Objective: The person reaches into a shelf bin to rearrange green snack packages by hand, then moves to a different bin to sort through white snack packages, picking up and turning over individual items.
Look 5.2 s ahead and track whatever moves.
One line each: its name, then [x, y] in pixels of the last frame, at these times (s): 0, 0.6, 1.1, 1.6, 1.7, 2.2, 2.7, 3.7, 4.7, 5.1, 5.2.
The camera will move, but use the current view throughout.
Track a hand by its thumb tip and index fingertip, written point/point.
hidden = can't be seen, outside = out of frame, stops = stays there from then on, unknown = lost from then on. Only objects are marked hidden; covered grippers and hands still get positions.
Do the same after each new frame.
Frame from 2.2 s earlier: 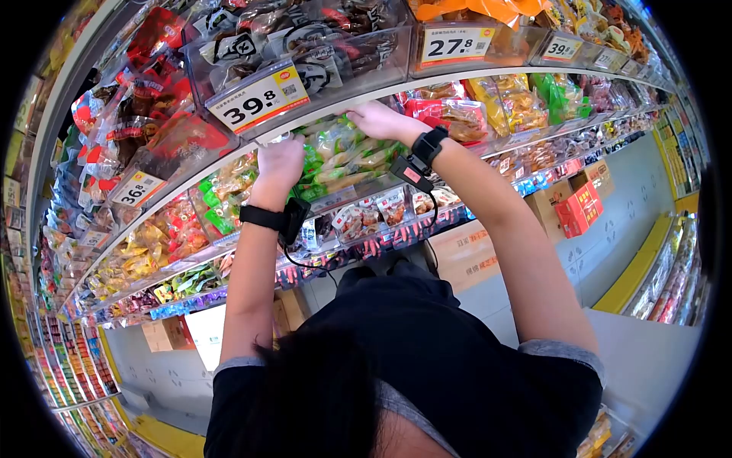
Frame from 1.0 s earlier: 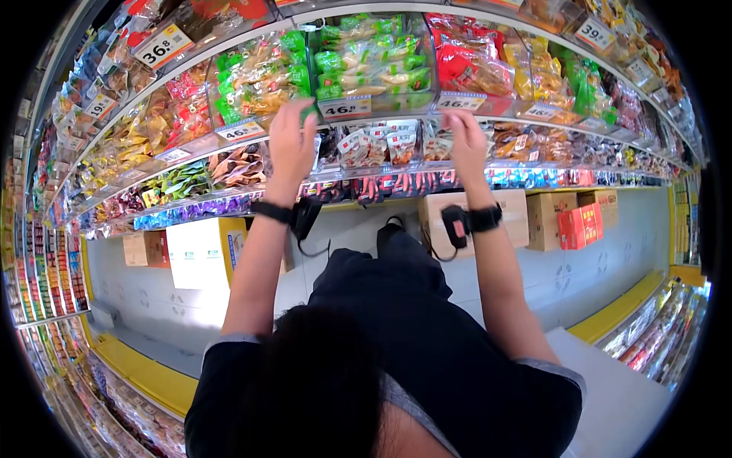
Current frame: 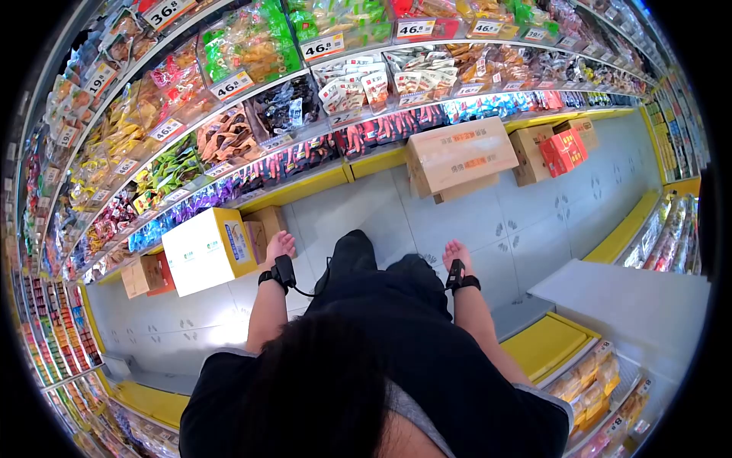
white snack packet with red print: [376, 90] [376, 90] [376, 90] [376, 90] [375, 87] [368, 106] [386, 97] [370, 100] [382, 88] [377, 94] [376, 93]
left hand: [277, 230]/[283, 228] [321, 247]/[324, 246] [326, 156]/[324, 152] [325, 112]/[315, 103] [327, 109]/[320, 102] [322, 101]/[319, 100] [329, 104]/[322, 96] [338, 110]/[332, 92] stops
right hand: [453, 240]/[449, 238] [492, 260]/[489, 260] [410, 164]/[406, 167] [365, 99]/[367, 93] [358, 98]/[358, 91] [366, 94]/[364, 93] [388, 82]/[387, 81] [358, 92]/[355, 78] [383, 71]/[382, 72] stops

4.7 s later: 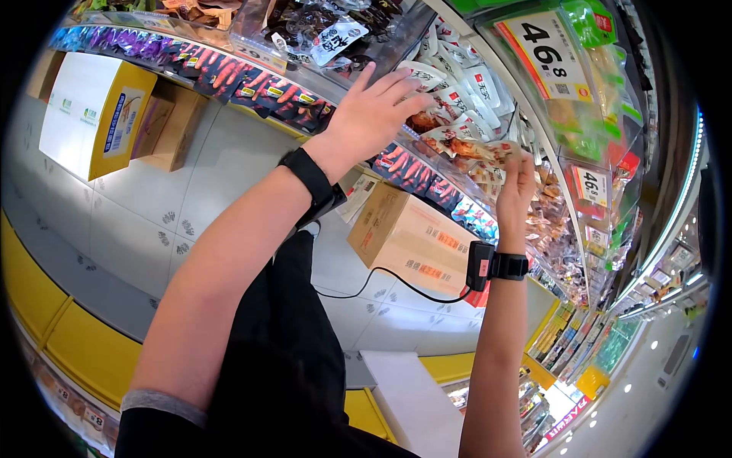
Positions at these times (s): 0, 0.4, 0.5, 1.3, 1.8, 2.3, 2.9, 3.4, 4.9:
white snack packet with red print: [471, 149] [453, 140] [454, 138] [427, 122] [432, 129] [434, 141] [443, 146] [455, 152] [455, 152]
white snack packet with red print: hidden hidden hidden hidden hidden [485, 120] [485, 120] [476, 123] [453, 123]
left hand: [400, 109]/[426, 94] [405, 106]/[435, 93] [404, 105]/[433, 91] [407, 86]/[427, 73] [406, 95]/[427, 83] [429, 116]/[440, 102] [424, 121]/[433, 115] [433, 133]/[431, 125] [435, 137]/[429, 112]
right hand: [508, 152]/[503, 149] [491, 142]/[492, 141] [490, 141]/[492, 140] [446, 121]/[452, 110] [447, 122]/[470, 96] [443, 127]/[453, 115] [463, 161]/[464, 154] [485, 123]/[491, 116] [458, 121]/[456, 112]

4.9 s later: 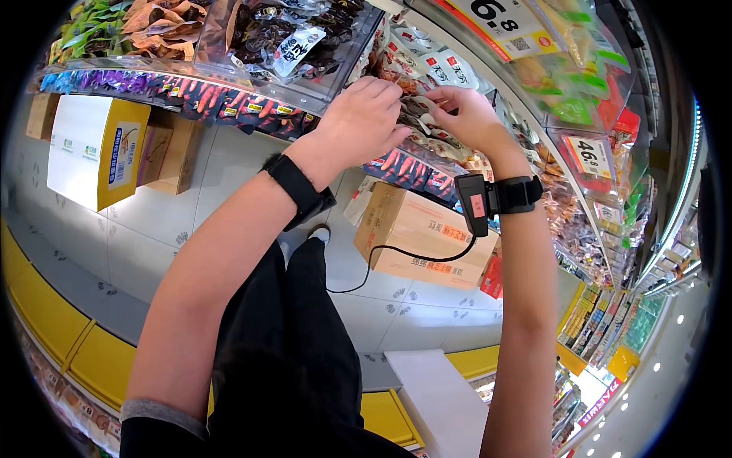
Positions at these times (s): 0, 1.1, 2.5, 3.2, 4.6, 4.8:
white snack packet with red print: [426, 110] [435, 122] [435, 122] [435, 122] hidden hidden
left hand: [404, 127]/[395, 103] [438, 92]/[415, 92] [412, 111]/[413, 97] [414, 123]/[420, 101] [406, 139]/[417, 103] [402, 133]/[418, 94]
right hand: [431, 108]/[429, 98] [445, 84]/[447, 81] [455, 86]/[456, 82] [451, 99]/[446, 91] [373, 59]/[388, 49] [392, 65]/[402, 58]

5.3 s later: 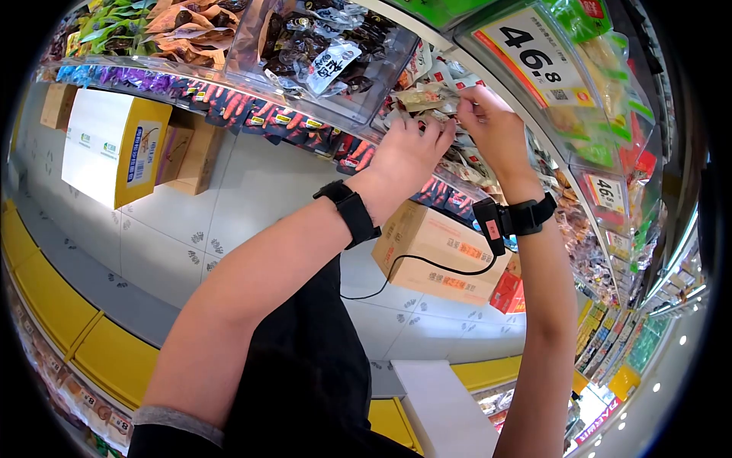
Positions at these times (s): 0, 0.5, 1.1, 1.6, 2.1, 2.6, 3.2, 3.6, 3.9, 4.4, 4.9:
left hand: [424, 149]/[448, 117] [421, 148]/[439, 129] [407, 134]/[433, 123] [416, 131]/[430, 122] [406, 133]/[431, 105] [410, 147]/[430, 108] [405, 127]/[434, 106] [415, 107]/[435, 92] [417, 110]/[437, 98] [413, 120]/[430, 96] [393, 125]/[418, 93]
right hand: [459, 104]/[463, 97] [438, 119]/[434, 107] [447, 96]/[453, 97] [452, 109]/[453, 101] [432, 110]/[427, 102] [471, 152]/[476, 129] [463, 173]/[465, 131] [478, 150]/[473, 116] [467, 159]/[471, 114] [462, 112]/[469, 106] [456, 125]/[458, 119]

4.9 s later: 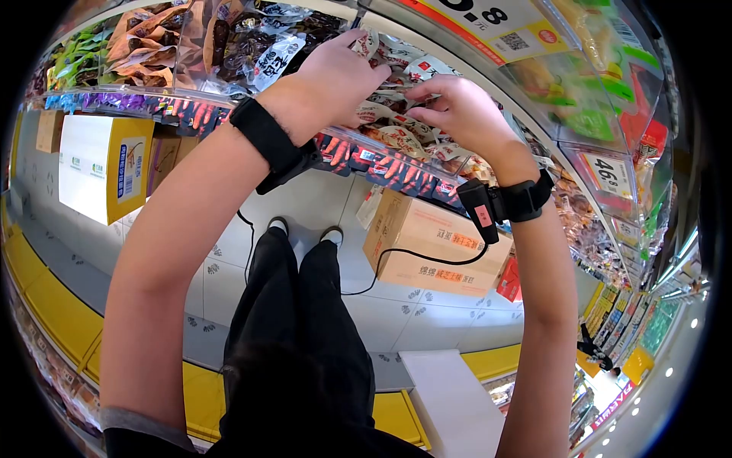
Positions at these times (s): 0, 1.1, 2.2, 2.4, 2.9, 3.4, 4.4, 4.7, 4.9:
white snack packet with red print: [403, 140] [403, 140] [403, 140] [403, 140] [403, 140] [403, 140] [432, 148] [433, 140] [432, 138]
left hand: [346, 115]/[370, 76] [375, 86]/[392, 61] [365, 66]/[368, 61] [370, 56]/[377, 44] [360, 60]/[387, 34] [405, 124]/[432, 91] [424, 71]/[445, 64] [418, 84]/[434, 65] [413, 99]/[426, 66]
right hand: [415, 106]/[420, 98] [448, 88]/[457, 93] [413, 37]/[416, 32] [426, 46]/[426, 36] [419, 114]/[436, 71] [420, 122]/[431, 103] [450, 135]/[459, 126] [452, 122]/[467, 108] [450, 118]/[468, 103]

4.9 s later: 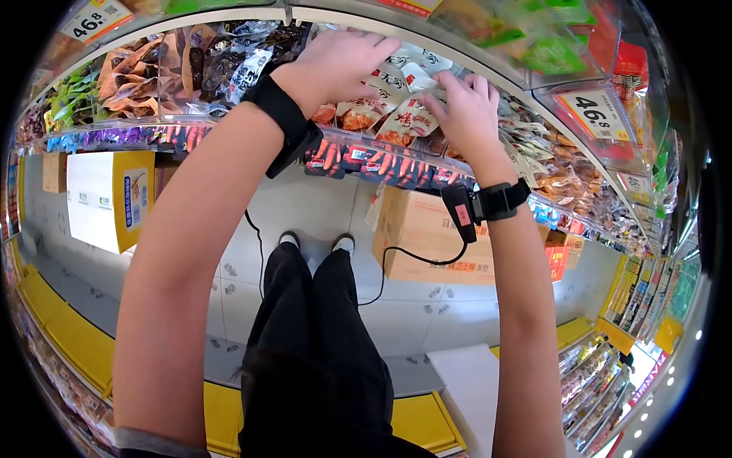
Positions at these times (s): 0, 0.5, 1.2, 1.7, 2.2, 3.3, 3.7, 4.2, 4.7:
white snack packet with red print: [408, 121] [409, 127] [400, 138] [414, 125] [411, 130] stops
left hand: [380, 86]/[385, 51] [369, 91]/[381, 55] [360, 149]/[361, 134] [370, 143]/[354, 133] [372, 145]/[355, 132] [353, 111]/[351, 65] [363, 81]/[349, 34] [364, 92]/[366, 54] [363, 94]/[360, 59]
right hand: [423, 98]/[438, 80] [426, 111]/[448, 78] [407, 151]/[416, 137] [389, 148]/[397, 145] [446, 166]/[451, 163] [424, 117]/[441, 92] [426, 116]/[444, 80] [512, 131]/[521, 103] [511, 80]/[498, 64]

